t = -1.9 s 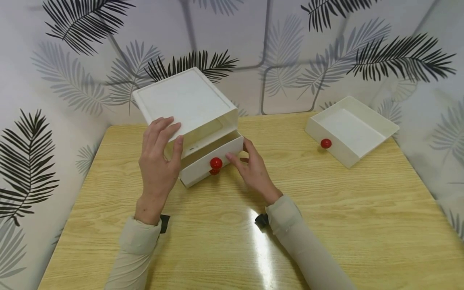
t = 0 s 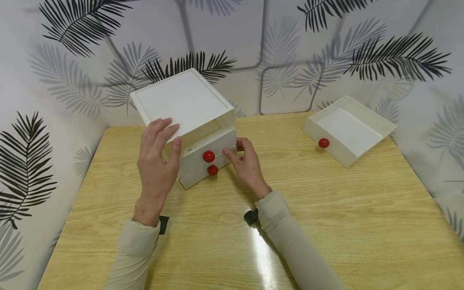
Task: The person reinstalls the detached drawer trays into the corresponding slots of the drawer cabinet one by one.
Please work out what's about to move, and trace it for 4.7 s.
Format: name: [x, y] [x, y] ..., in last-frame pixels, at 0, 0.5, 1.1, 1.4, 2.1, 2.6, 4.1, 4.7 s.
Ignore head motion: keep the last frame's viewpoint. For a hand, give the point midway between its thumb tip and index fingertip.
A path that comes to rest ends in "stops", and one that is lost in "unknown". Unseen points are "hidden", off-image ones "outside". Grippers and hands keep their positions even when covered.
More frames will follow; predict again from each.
white drawer tray with red knob: [349, 130] [349, 130] [349, 130] [349, 130] [349, 130] [349, 128] [316, 134] [294, 132]
right hand: [229, 146] [234, 147] [278, 143] [298, 141] [326, 139] [330, 145] [317, 154] [305, 159]

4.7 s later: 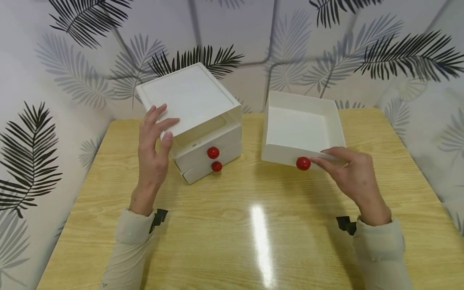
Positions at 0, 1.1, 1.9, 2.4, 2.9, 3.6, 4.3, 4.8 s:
white drawer tray with red knob: [302, 131] [288, 148] [276, 160] [267, 165] [255, 167] [231, 167] [223, 169] [221, 163]
right hand: [312, 159] [308, 182] [300, 193] [294, 197] [285, 199] [263, 201] [254, 200] [251, 190]

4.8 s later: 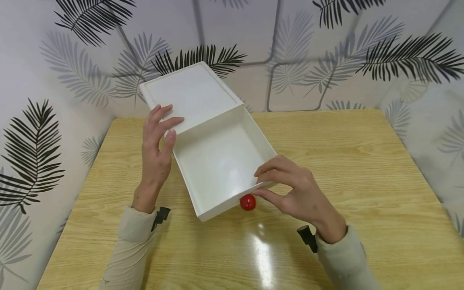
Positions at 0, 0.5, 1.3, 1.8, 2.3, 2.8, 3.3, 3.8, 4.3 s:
white drawer tray with red knob: [224, 161] [224, 156] [222, 149] [220, 146] [218, 143] [215, 140] [212, 138] [210, 134] hidden
right hand: [254, 188] [253, 172] [251, 144] [246, 138] [243, 134] [239, 133] [236, 131] [236, 129] unknown

